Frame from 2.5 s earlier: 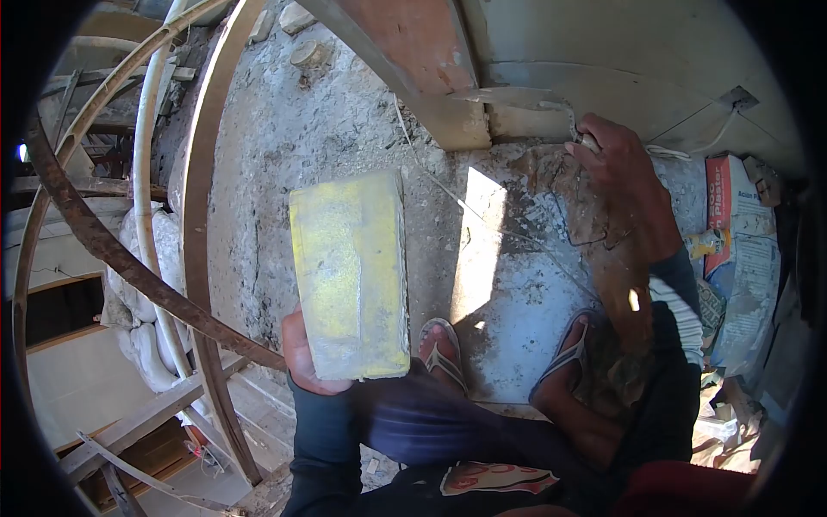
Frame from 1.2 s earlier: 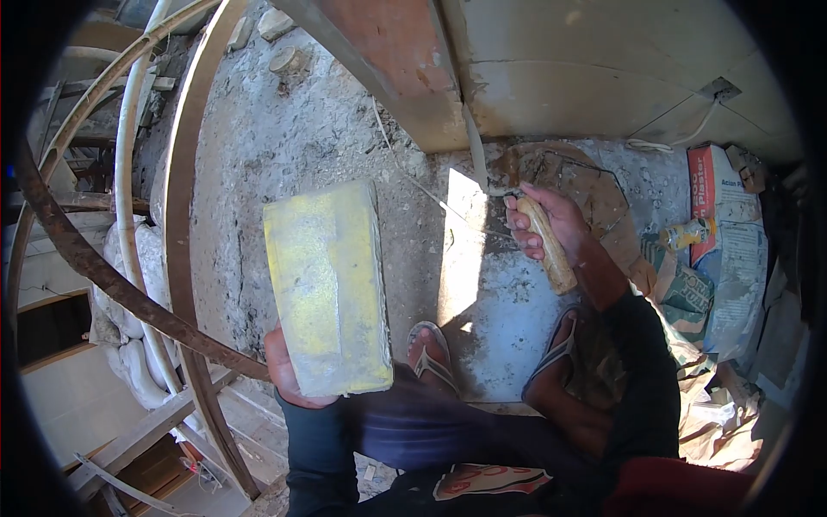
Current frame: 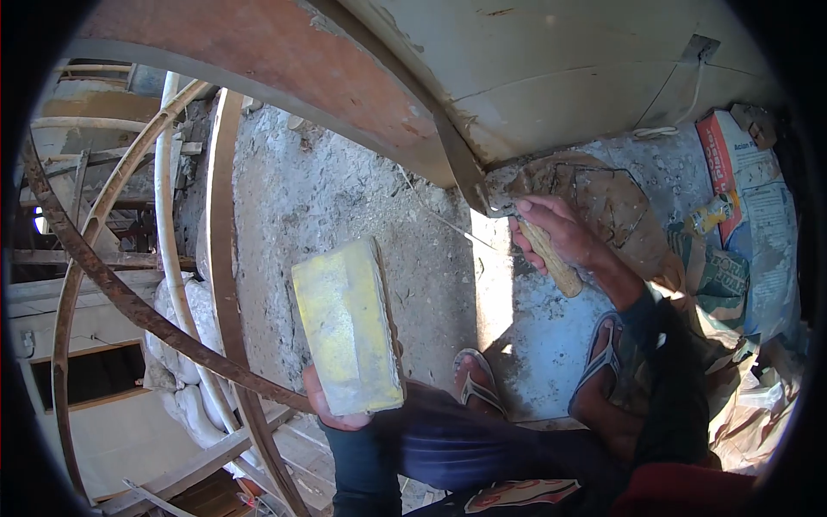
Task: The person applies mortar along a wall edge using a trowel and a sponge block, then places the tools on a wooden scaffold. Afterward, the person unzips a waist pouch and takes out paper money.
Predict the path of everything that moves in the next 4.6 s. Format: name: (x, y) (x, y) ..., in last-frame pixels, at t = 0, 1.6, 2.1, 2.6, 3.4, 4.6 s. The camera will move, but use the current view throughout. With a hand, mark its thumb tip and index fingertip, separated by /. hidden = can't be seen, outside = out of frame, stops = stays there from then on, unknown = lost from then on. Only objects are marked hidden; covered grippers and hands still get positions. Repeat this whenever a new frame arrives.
metal trowel with wooden handle: (494, 211) (495, 201) (535, 209) (546, 156) (577, 103) (547, 103)
yellow sponge block float: (348, 327) (347, 321) (358, 314) (368, 318) (373, 329) (371, 334)
left hand: (307, 350)/(345, 307) (317, 349)/(350, 300) (351, 346)/(347, 306) (314, 346)/(347, 307) (324, 353)/(357, 314) (314, 357)/(349, 320)
right hand: (525, 200)/(521, 226) (521, 185)/(520, 210) (560, 202)/(557, 222) (581, 177)/(582, 188) (607, 148)/(621, 136) (579, 141)/(592, 130)

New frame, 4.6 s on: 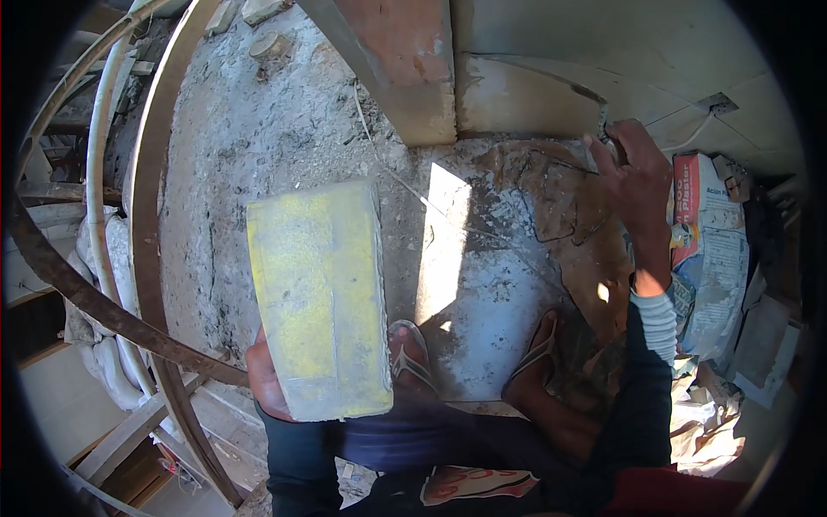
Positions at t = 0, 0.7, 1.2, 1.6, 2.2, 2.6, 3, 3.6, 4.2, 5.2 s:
metal trowel with wooden handle: (575, 90) (500, 169) (480, 174) (479, 164) (478, 161) (478, 174) (476, 162) (479, 176) hidden (566, 43)
yellow sponge block float: (320, 301) (302, 298) (305, 294) (304, 288) (306, 288) (314, 284) (315, 282) (325, 269) (347, 240) (367, 393)
left hand: (251, 327)/(293, 280) (245, 320)/(293, 270) (260, 301)/(298, 262) (256, 304)/(300, 262) (264, 292)/(314, 250) (274, 289)/(320, 248) (273, 295)/(323, 247) (332, 321)/(320, 264) (309, 269)/(342, 233) (359, 405)/(371, 373)
right hand: (596, 137)/(612, 132) (535, 157)/(521, 171) (513, 164)/(502, 184) (512, 156)/(500, 176) (505, 151)/(494, 171) (506, 166)/(495, 189) (508, 155)/(498, 179) (512, 168)/(501, 192) unknown

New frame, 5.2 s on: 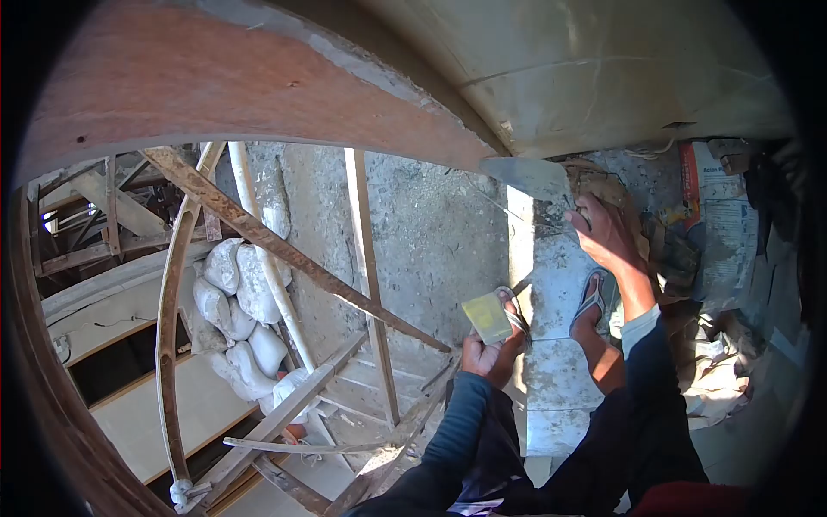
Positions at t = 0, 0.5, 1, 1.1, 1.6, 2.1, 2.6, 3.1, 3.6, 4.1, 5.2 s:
metal trowel with wooden handle: (543, 185) (546, 124) hidden hidden hidden hidden hidden hidden hidden hidden hidden
yellow sponge block float: (488, 318) (485, 381) hidden hidden hidden hidden outside outside outside outside outside
left hand: (485, 324)/(490, 309) (480, 400)/(485, 365) unknown
right hand: (574, 212)/(583, 203) (638, 190)/(653, 161) unknown

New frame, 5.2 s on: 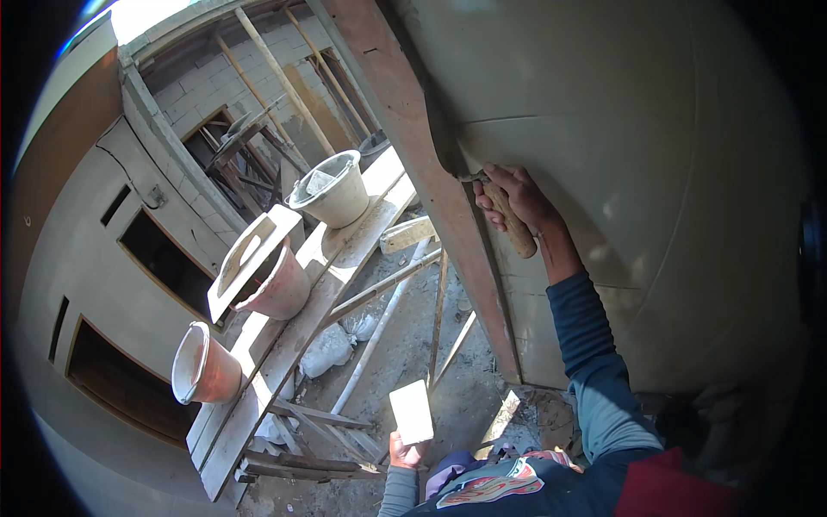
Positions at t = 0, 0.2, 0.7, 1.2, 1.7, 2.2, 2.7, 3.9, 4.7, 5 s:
metal trowel with wooden handle: (463, 169) (473, 195) (446, 116) (439, 119) (428, 45) outside outside (237, 293) (203, 362) (201, 348)
yellow sponge block float: (412, 412) (417, 414) (425, 415) (425, 414) (419, 414) (418, 413) (416, 417) (264, 446) (151, 393) (163, 359)
left hand: (404, 424)/(414, 411) (407, 424)/(417, 414) (417, 425)/(428, 411) (417, 425)/(428, 411) (428, 434)/(430, 419) (410, 419)/(422, 407) (411, 421)/(421, 408) (252, 467)/(255, 428) (146, 396)/(137, 386) (156, 357)/(149, 346)
right hand: (491, 163)/(488, 191) (500, 178)/(495, 207) (472, 103)/(467, 136) (470, 90)/(466, 125) (454, 25)/(449, 56) outside outside/(403, 2) (237, 329)/(245, 316) (179, 362)/(175, 356) (226, 381)/(229, 375)

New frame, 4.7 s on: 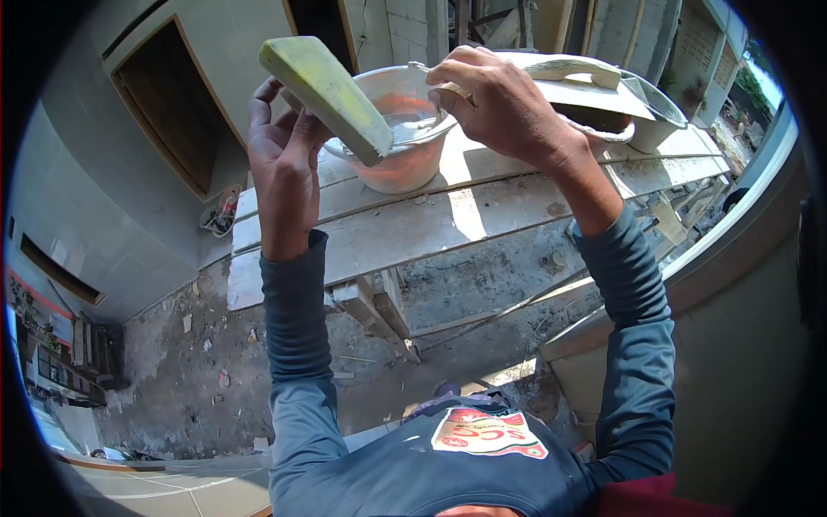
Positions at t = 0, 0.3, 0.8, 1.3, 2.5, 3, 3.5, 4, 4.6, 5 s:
metal trowel with wooden handle: (425, 121) (445, 104) (445, 104) (445, 104) (445, 104) (445, 104) (445, 104) (445, 104) (445, 104) hidden
yellow sponge block float: (327, 98) (381, 67) (460, 20) (612, 90) hidden hidden hidden hidden (614, 101) hidden
left hand: (315, 95)/(293, 67) (378, 53)/(373, 29) (461, 4)/outside (609, 104)/(626, 87) (367, 473)/(363, 474) (388, 462)/(388, 464) (395, 454)/(389, 454) (284, 456)/(303, 438) (331, 459)/(331, 462) (311, 457)/(313, 463)
right hand: (442, 97)/(438, 81) (554, 210)/(552, 201) (636, 157)/(632, 148) (657, 189)/(651, 184) (371, 114)/(371, 113) (350, 92)/(355, 82) (438, 385)/(425, 369) (408, 392)/(408, 374) (377, 428)/(379, 421) (351, 410)/(357, 407)

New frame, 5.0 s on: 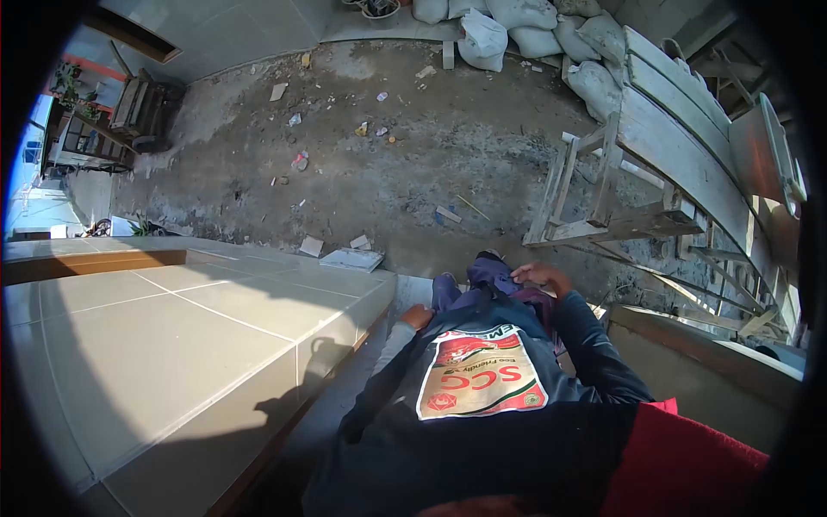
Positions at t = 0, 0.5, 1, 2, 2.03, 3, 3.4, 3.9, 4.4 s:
left hand: (436, 305)/(423, 310) (402, 240)/(400, 244) (375, 159)/(377, 163) (199, 163)/(201, 161) (195, 160)/(197, 159) (163, 140)/(160, 138) (155, 134)/(155, 129) (150, 139)/(150, 134) (142, 148)/(144, 144)
right hand: (516, 275)/(516, 274) (535, 223)/(532, 230) (456, 169)/(448, 177) (240, 101)/(241, 104) (238, 100)/(239, 104) (164, 137)/(168, 135) (161, 120)/(162, 121) (154, 124)/(153, 124) (149, 136)/(148, 136)

